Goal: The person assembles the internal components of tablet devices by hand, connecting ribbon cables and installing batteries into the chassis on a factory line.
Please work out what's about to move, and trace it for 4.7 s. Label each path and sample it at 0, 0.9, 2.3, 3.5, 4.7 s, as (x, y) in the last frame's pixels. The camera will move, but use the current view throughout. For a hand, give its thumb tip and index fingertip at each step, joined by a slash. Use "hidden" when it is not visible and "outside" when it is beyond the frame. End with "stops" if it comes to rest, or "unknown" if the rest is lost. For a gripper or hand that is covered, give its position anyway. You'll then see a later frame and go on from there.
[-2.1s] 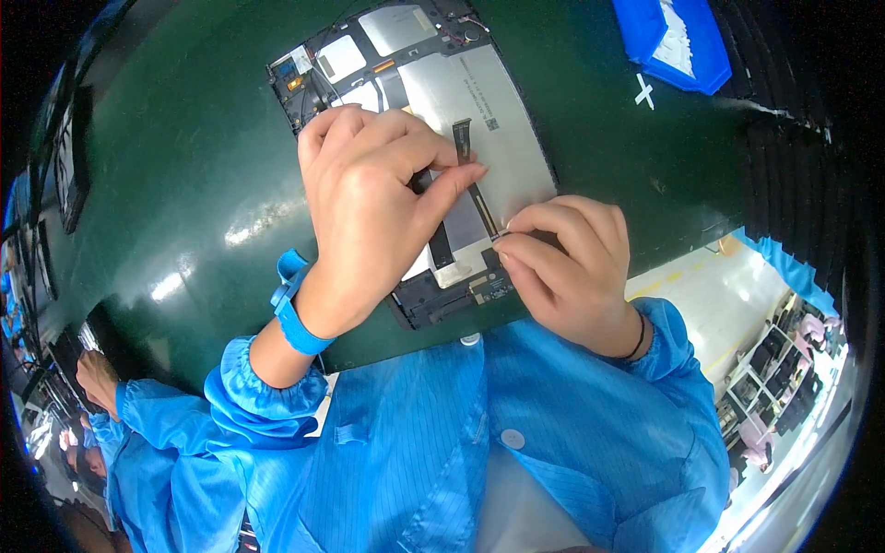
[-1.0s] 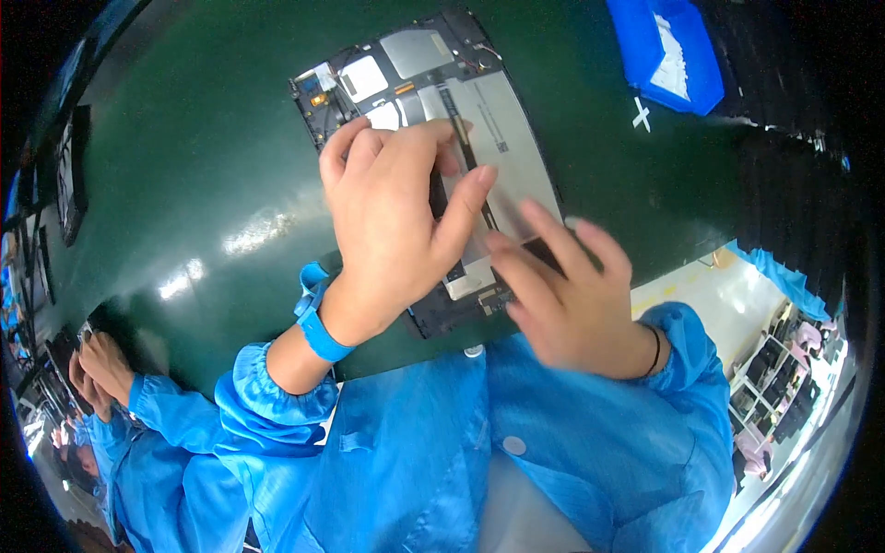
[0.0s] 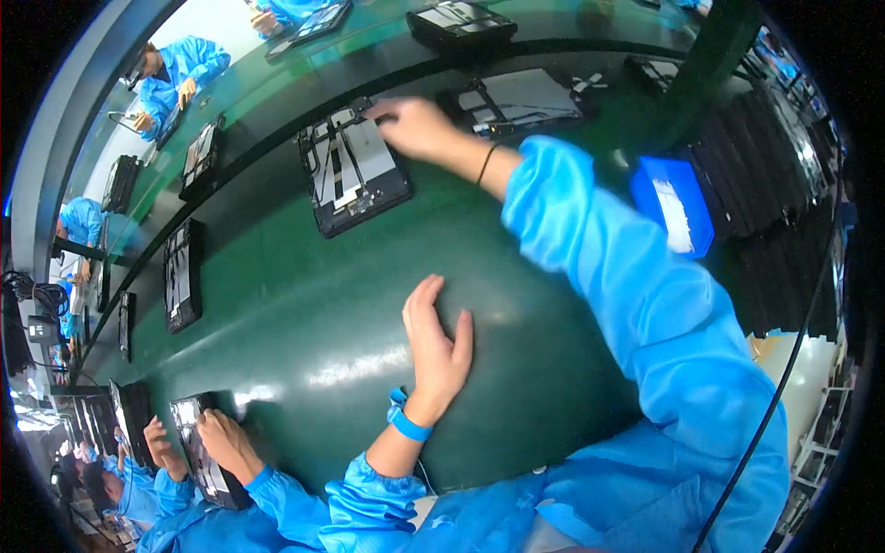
open tablet chassis: (519, 100) (499, 93) (565, 285) stops
left hand: (461, 315)/(439, 278) (472, 294)/(454, 262) (581, 379)/(602, 363) (564, 308)/(556, 299) (593, 375)/(611, 369)
right hand: (377, 127)/(370, 115) (509, 75)/(497, 43) (599, 359)/(589, 355) (631, 310)/(620, 285) (620, 377)/(610, 369)

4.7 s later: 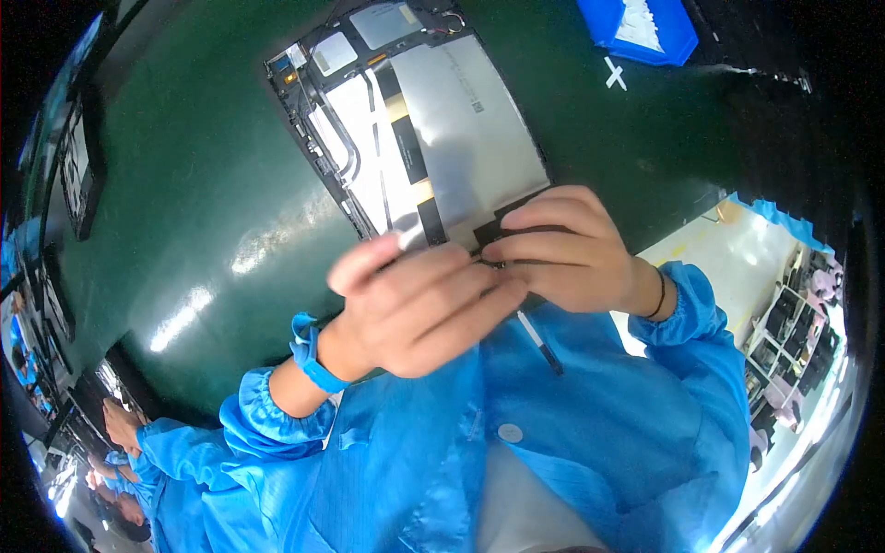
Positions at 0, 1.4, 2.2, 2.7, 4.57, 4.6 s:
wide black ribbon cable: (411, 155) (395, 102) stops
narrow black ribbon cable: (531, 329) (565, 319) (482, 152) (452, 141) stops
left hand: (467, 285)/(492, 281) (459, 279)/(486, 256) (472, 193)/(475, 184) (453, 187)/(449, 182) (447, 173)/(436, 169) (447, 173)/(436, 169)
right hand: (519, 276)/(500, 269) (518, 240)/(504, 233) (681, 30)/(683, 9) (537, 195)/(535, 169) (505, 241)/(505, 232) (505, 241)/(505, 232)

